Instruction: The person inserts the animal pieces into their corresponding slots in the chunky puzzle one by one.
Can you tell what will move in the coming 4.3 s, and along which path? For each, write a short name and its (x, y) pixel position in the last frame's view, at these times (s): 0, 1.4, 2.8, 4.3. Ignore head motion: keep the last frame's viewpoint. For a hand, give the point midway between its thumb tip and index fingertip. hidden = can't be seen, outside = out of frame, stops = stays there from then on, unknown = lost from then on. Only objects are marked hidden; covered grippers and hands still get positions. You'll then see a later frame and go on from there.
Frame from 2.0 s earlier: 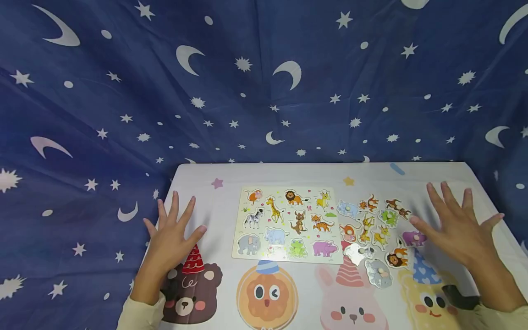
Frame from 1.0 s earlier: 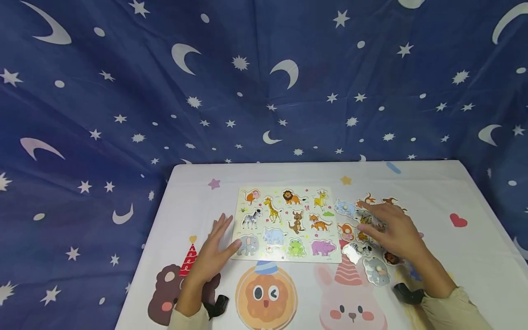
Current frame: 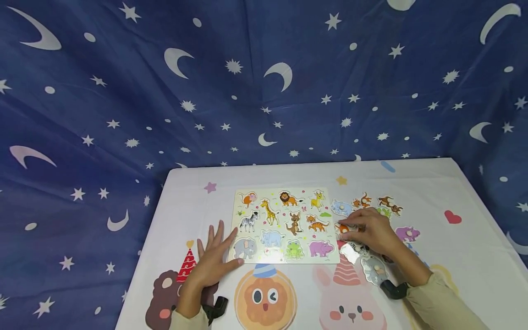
orange monkey puzzle piece: (342, 230) (345, 228) (349, 229) (353, 227)
right hand: (341, 230) (346, 232) (352, 232) (355, 227)

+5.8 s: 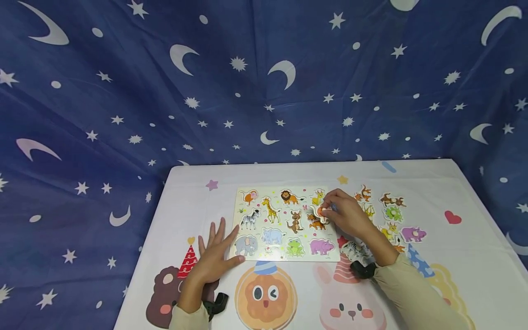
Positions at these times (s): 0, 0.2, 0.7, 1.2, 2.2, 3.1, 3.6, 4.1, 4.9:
orange monkey puzzle piece: (323, 211) (319, 210) (307, 210) (297, 207) (273, 201) (251, 198) stops
right hand: (322, 211) (318, 210) (308, 208) (298, 206) (273, 200) (253, 198) stops

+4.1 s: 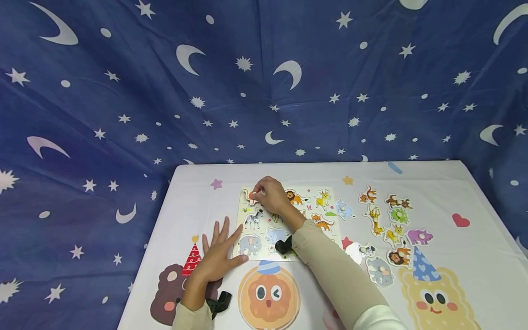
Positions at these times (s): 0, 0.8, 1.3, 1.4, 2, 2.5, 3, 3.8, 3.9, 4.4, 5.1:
right hand: (253, 195) (254, 197) (253, 198) (253, 198) (253, 197) (252, 196) (252, 197) (253, 197) (253, 197) (253, 196) (263, 192)

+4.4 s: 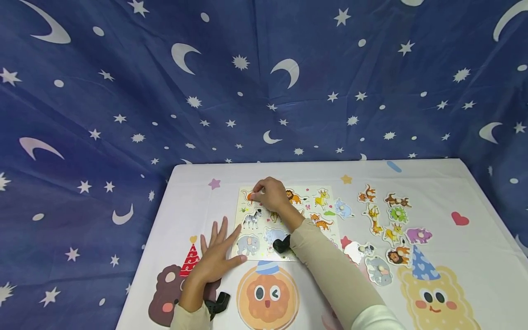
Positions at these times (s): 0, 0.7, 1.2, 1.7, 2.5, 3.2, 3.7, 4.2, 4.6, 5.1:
right hand: (251, 195) (262, 192) (290, 195) (325, 196) (368, 206) (374, 213) (373, 217) stops

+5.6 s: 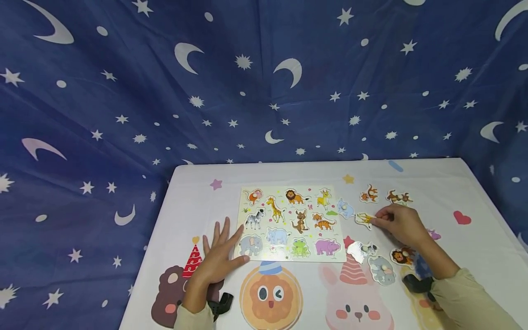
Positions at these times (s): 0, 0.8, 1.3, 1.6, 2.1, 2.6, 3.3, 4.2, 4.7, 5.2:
yellow giraffe puzzle piece: (368, 219) (373, 222) (372, 221) (367, 218) (349, 213) (332, 213) (309, 210) (287, 211) (278, 210) (276, 210)
right hand: (374, 220) (374, 219) (373, 219) (367, 216) (348, 213) (331, 212) (307, 209) (285, 210) (277, 208) (274, 208)

